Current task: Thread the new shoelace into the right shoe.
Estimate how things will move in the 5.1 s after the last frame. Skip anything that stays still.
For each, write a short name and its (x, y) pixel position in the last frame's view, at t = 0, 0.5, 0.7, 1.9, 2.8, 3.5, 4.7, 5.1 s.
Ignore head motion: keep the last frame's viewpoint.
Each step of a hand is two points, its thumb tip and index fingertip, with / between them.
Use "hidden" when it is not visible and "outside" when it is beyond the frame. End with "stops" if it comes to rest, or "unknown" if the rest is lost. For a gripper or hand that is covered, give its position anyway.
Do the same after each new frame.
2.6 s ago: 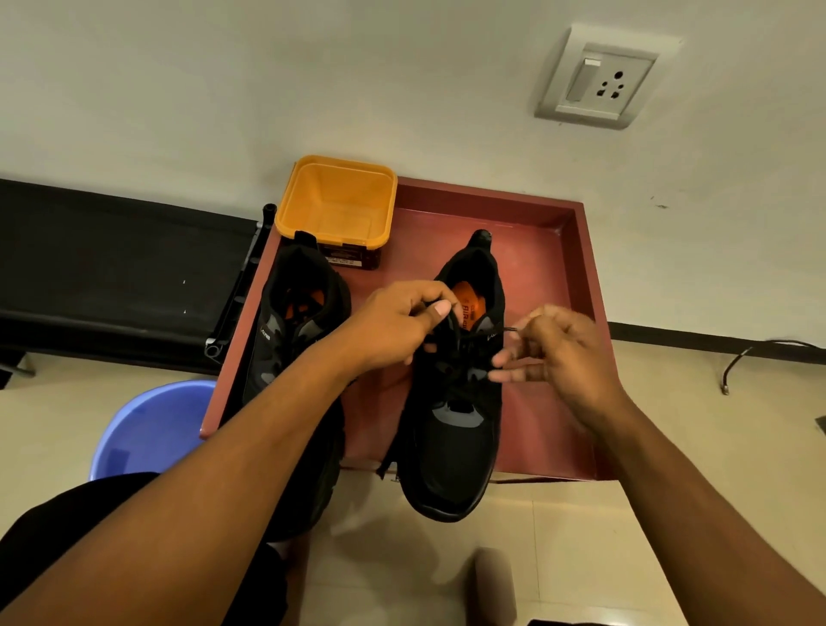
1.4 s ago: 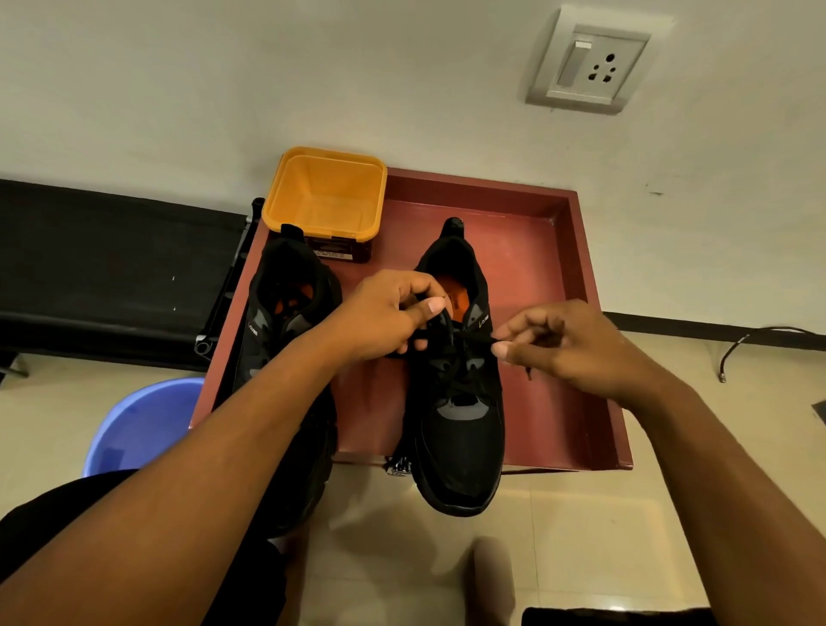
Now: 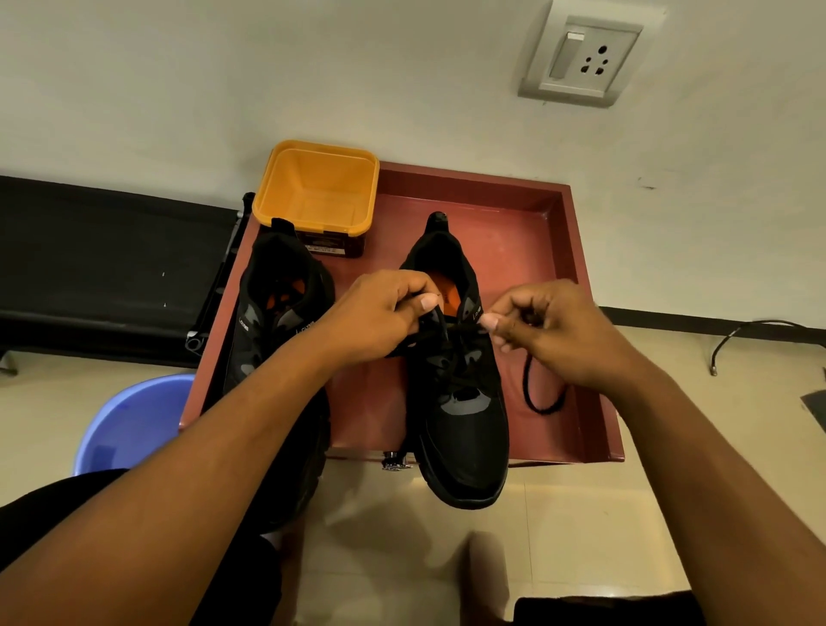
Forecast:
black sneaker with orange insole: (454, 372) (456, 373) (455, 372) (450, 375) (448, 379) (442, 374) stops
black shoelace: (528, 368) (505, 312) (513, 369) (514, 340) (503, 411) (506, 363) (384, 361) (473, 354)
left hand: (431, 297)/(436, 316) (431, 300)/(434, 318) (431, 298)/(434, 317) (431, 292)/(417, 311) (418, 336)/(423, 337) (425, 322)/(429, 294) (369, 358)/(363, 377) (374, 355)/(367, 370)
right hand: (486, 320)/(487, 327) (518, 308)/(521, 315) (486, 327)/(485, 329) (499, 316)/(492, 304) (454, 322)/(461, 344) (467, 307)/(467, 331) (425, 351)/(453, 382) (496, 363)/(492, 377)

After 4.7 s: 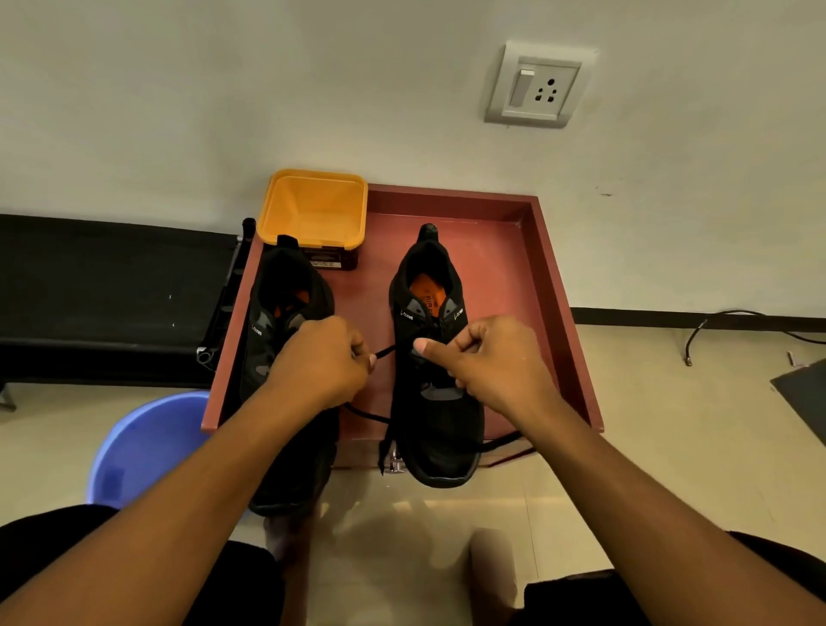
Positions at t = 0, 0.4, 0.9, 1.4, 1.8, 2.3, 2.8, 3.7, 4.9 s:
black shoelace: (385, 352) (463, 342) (482, 332) (482, 335) (489, 334) (488, 335) (471, 341) (485, 361) (501, 354)
left hand: (370, 353)/(366, 370) (374, 351)/(368, 366) (358, 353)/(373, 338) (454, 336)/(461, 323) (447, 335)/(455, 335) (466, 338)/(464, 339) (457, 335)/(457, 347) (414, 390)/(411, 392) (435, 303)/(440, 311)
right hand: (420, 339)/(446, 365) (483, 347)/(480, 360) (512, 325)/(506, 330) (509, 327)/(506, 342) (519, 323)/(528, 338) (506, 322)/(511, 336) (489, 335)/(483, 339) (504, 350)/(501, 357) (517, 300)/(513, 289)

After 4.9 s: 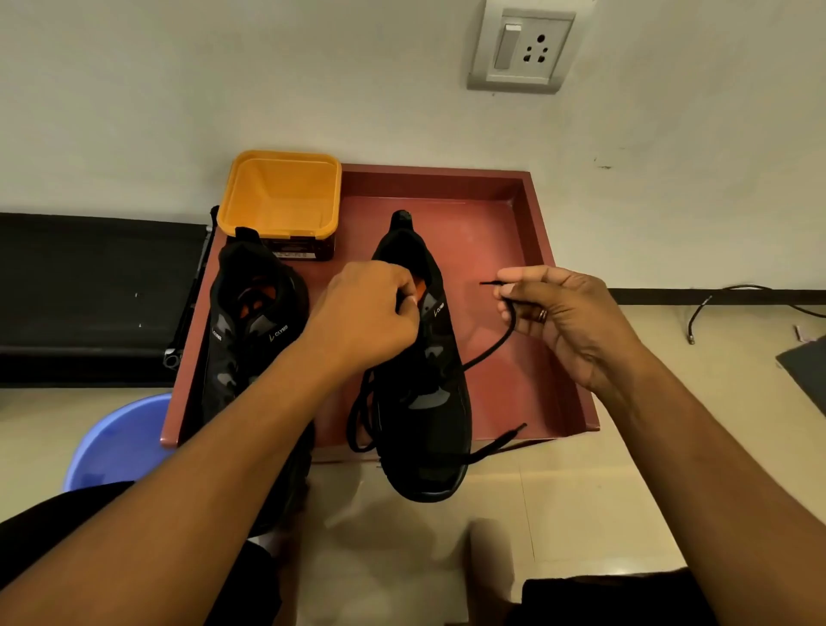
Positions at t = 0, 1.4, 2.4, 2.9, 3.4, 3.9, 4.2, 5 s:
black sneaker with orange insole: (418, 367) (421, 365) (443, 373) (431, 356) (432, 357) (428, 355) (427, 355) (435, 364)
black shoelace: (488, 351) (487, 387) (485, 342) (446, 316) (429, 314) (431, 315) (426, 318) (408, 329)
left hand: (412, 299)/(418, 307) (431, 331)/(429, 320) (441, 328)/(448, 328) (402, 312)/(403, 309) (382, 309)/(380, 310) (426, 309)/(414, 315) (410, 315)/(397, 316) (378, 329)/(378, 328)
right hand: (503, 292)/(499, 279) (450, 322)/(451, 328) (457, 309)/(470, 315) (460, 305)/(474, 315) (459, 302)/(473, 313) (454, 305)/(465, 309) (461, 314)/(462, 311) (457, 312)/(451, 307)

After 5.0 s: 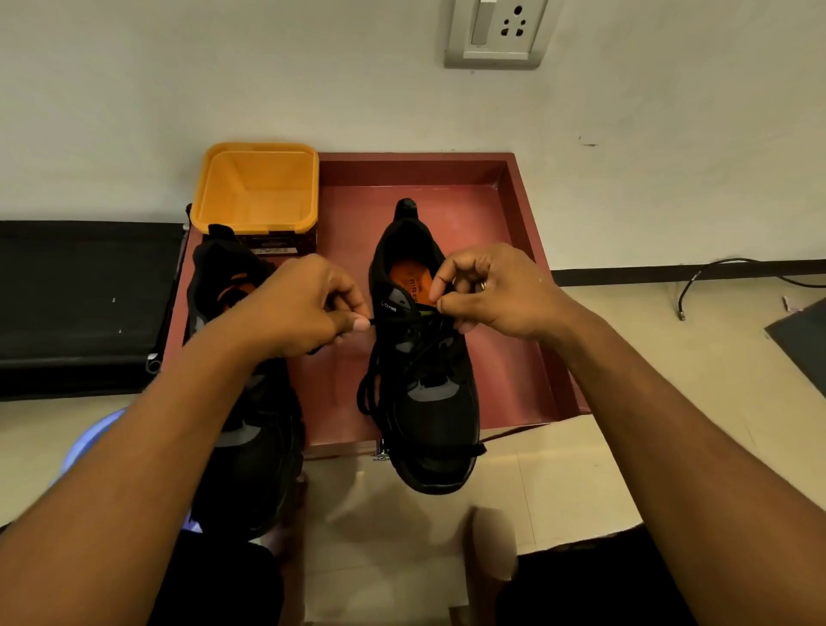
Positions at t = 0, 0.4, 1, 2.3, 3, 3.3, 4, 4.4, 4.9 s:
black shoelace: (394, 321) (385, 316) (397, 318) (380, 310) (370, 297) (383, 309) (389, 307) (363, 288) (390, 312)
left hand: (363, 323)/(362, 323) (347, 314)/(343, 319) (373, 313)/(368, 318) (348, 307)/(340, 315) (332, 283)/(329, 292) (364, 300)/(354, 311) (371, 304)/(367, 321) (318, 260)/(317, 286) (375, 308)/(370, 338)
right hand: (443, 301)/(436, 297) (438, 300)/(428, 292) (438, 302)/(429, 295) (433, 301)/(425, 284) (436, 302)/(429, 287) (436, 302)/(428, 288) (438, 301)/(430, 289) (438, 302)/(431, 292) (431, 300)/(435, 277)

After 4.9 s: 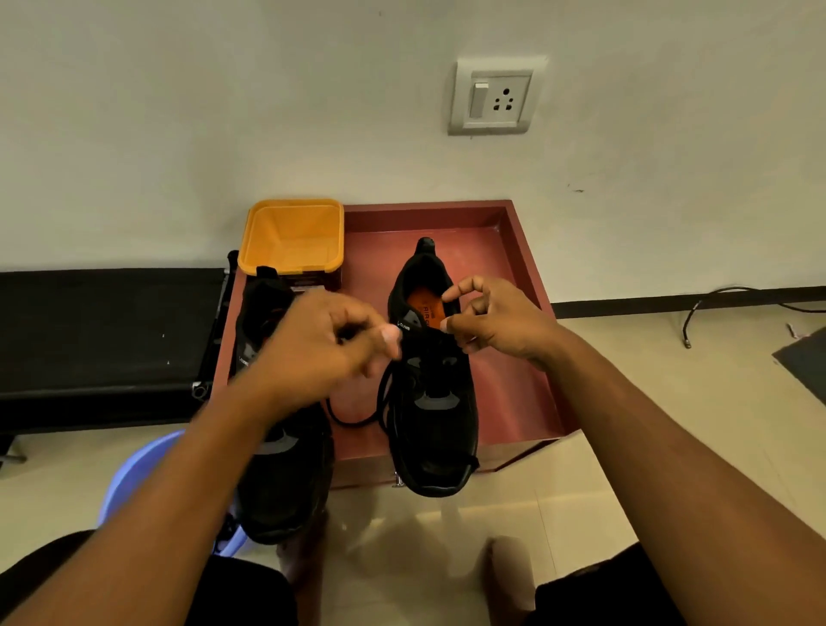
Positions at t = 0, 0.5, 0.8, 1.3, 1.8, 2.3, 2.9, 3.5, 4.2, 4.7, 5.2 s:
black sneaker with orange insole: (431, 372) (441, 374) (433, 374) (439, 380) (429, 377) (451, 365) stops
black shoelace: (410, 333) (496, 348) (498, 353) (502, 413) (500, 356) (463, 329) (465, 350) (451, 359) (464, 313) (482, 320) (462, 337)
left hand: (400, 326)/(396, 351) (446, 380)/(426, 398) (426, 351)/(411, 346) (451, 405)/(442, 403) (442, 363)/(424, 295) (434, 338)/(424, 329) (462, 361)/(462, 354) (415, 363)/(413, 366) (464, 335)/(458, 344) (442, 309)/(448, 303) (441, 313)/(445, 306)
right hand: (444, 324)/(447, 304) (540, 358)/(539, 361) (548, 377)/(559, 383) (419, 342)/(433, 352) (457, 337)/(461, 346) (484, 332)/(480, 335) (473, 344)/(471, 347) (492, 348)/(489, 347) (465, 288)/(471, 273) (493, 291)/(497, 285) (472, 314)/(473, 309)

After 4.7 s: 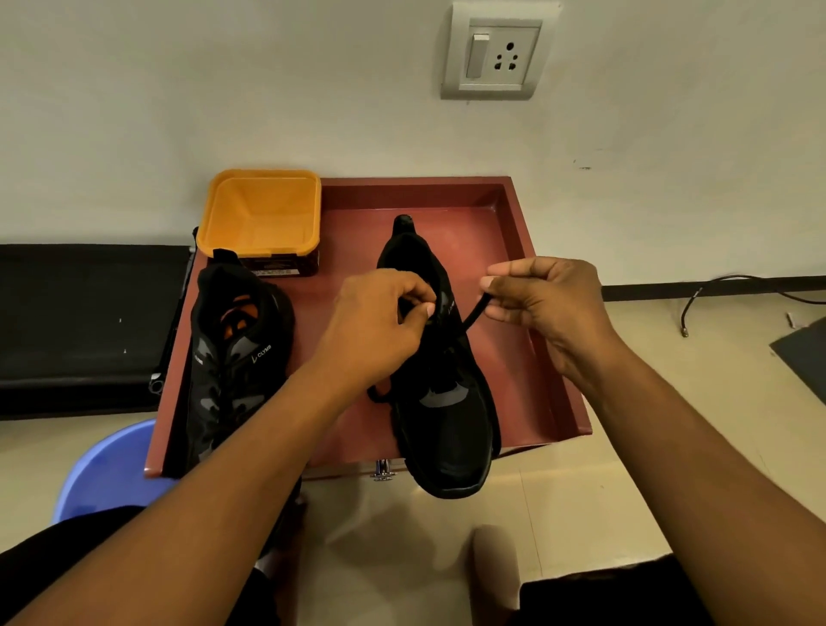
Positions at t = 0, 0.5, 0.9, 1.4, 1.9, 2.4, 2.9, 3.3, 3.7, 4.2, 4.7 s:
black shoelace: (472, 316) (450, 335) (447, 329) (440, 329) (440, 326) (413, 318) (405, 317) (403, 318) (401, 321) (409, 318) (386, 318)
left hand: (427, 304)/(434, 297) (426, 307)/(431, 299) (429, 309)/(435, 300) (430, 318)/(429, 313) (432, 325)/(422, 322) (379, 346)/(379, 324) (365, 319)/(362, 318) (367, 322)/(361, 320) (370, 337)/(360, 335) (380, 316)/(376, 322) (345, 315)/(339, 322)
right hand: (486, 284)/(491, 277) (461, 309)/(463, 303) (454, 302)/(464, 296) (444, 301)/(444, 300) (445, 308)/(456, 305) (438, 308)/(452, 304) stops

